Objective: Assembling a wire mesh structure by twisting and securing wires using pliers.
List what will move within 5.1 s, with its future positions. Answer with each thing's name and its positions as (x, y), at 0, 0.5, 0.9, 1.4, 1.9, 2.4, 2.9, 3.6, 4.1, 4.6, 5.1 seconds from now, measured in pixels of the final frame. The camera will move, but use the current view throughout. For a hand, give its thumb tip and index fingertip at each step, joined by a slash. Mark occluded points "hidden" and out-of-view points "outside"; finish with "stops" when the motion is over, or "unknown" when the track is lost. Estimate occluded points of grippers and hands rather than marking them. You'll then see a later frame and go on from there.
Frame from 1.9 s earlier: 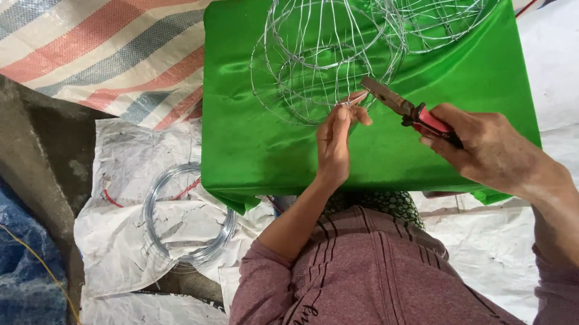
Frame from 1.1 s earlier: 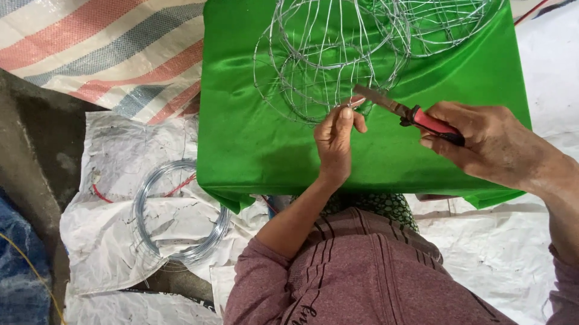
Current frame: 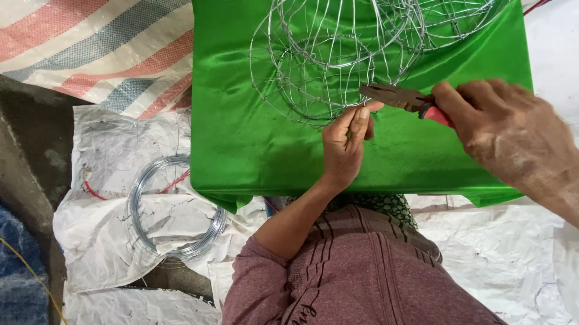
left hand: (365, 115)/(378, 105) (368, 116)/(379, 101) (366, 116)/(380, 102) (363, 114)/(377, 113) (363, 119)/(377, 106) (368, 117)/(381, 105) (370, 115)/(383, 107) (365, 118)/(377, 114) (359, 123)/(368, 127) (355, 122)/(366, 119) (329, 139)/(329, 124)
right hand: (437, 119)/(440, 97) (447, 140)/(436, 117) (443, 132)/(433, 103) (437, 112)/(439, 91) (438, 156)/(419, 152) (434, 178)/(406, 173) (439, 170)/(404, 168) (425, 163)/(393, 159) (413, 163)/(394, 167) (416, 173)/(381, 165) (414, 180)/(390, 163)

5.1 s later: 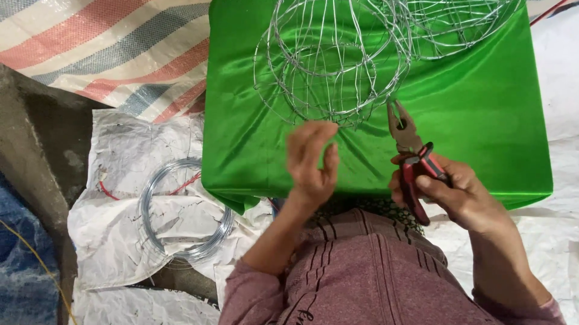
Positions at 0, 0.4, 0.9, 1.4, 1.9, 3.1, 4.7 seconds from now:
left hand: (335, 140)/(335, 126) (368, 42)/outside outside outside outside outside outside
right hand: (417, 182)/(395, 165) (400, 186)/(389, 180) (396, 168)/(388, 158) (377, 123)/(376, 102) (364, 108)/(367, 79) (370, 116)/(375, 89) (376, 100)/(374, 94)

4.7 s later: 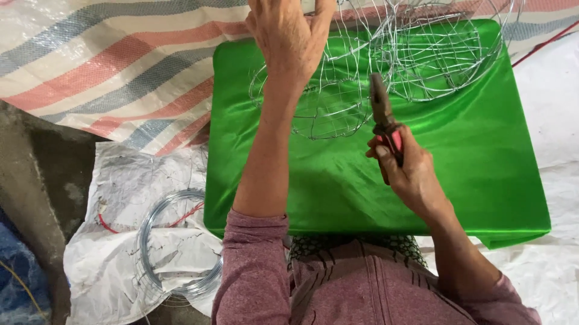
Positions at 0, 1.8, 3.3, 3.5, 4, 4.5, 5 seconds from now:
right hand: (379, 147)/(376, 140) (384, 124)/(384, 117) (408, 189)/(400, 175) (411, 194)/(403, 183) (402, 202)/(400, 194) (405, 209)/(396, 204) (394, 190)/(390, 180)

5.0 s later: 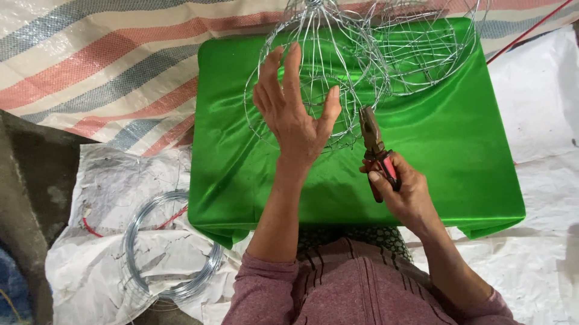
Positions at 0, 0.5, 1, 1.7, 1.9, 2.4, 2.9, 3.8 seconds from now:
left hand: (334, 83)/(296, 50) (334, 82)/(298, 50) (338, 82)/(297, 49) (346, 85)/(301, 46) (347, 84)/(302, 47) (344, 82)/(300, 45) (344, 80)/(299, 45) (339, 90)/(291, 54)
right hand: (372, 175)/(368, 166) (374, 165)/(372, 169) (386, 207)/(375, 209) (402, 201)/(387, 196) (402, 197)/(392, 194) (403, 198)/(395, 196) (399, 199)/(394, 197) (400, 202)/(393, 189)

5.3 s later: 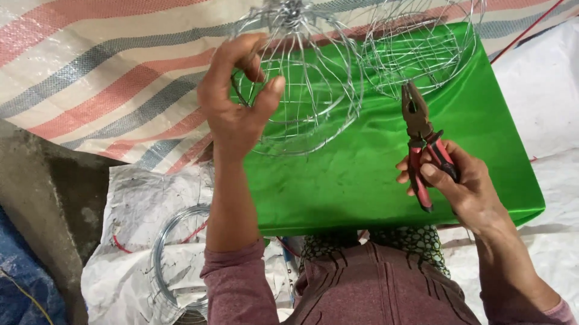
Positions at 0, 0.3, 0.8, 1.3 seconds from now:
left hand: (276, 73)/(261, 44) (304, 67)/(308, 37) (322, 75)/(300, 33) (345, 75)/(303, 35)
right hand: (423, 167)/(415, 157) (427, 186)/(413, 168) (428, 179)/(422, 157) (406, 175)/(393, 164)

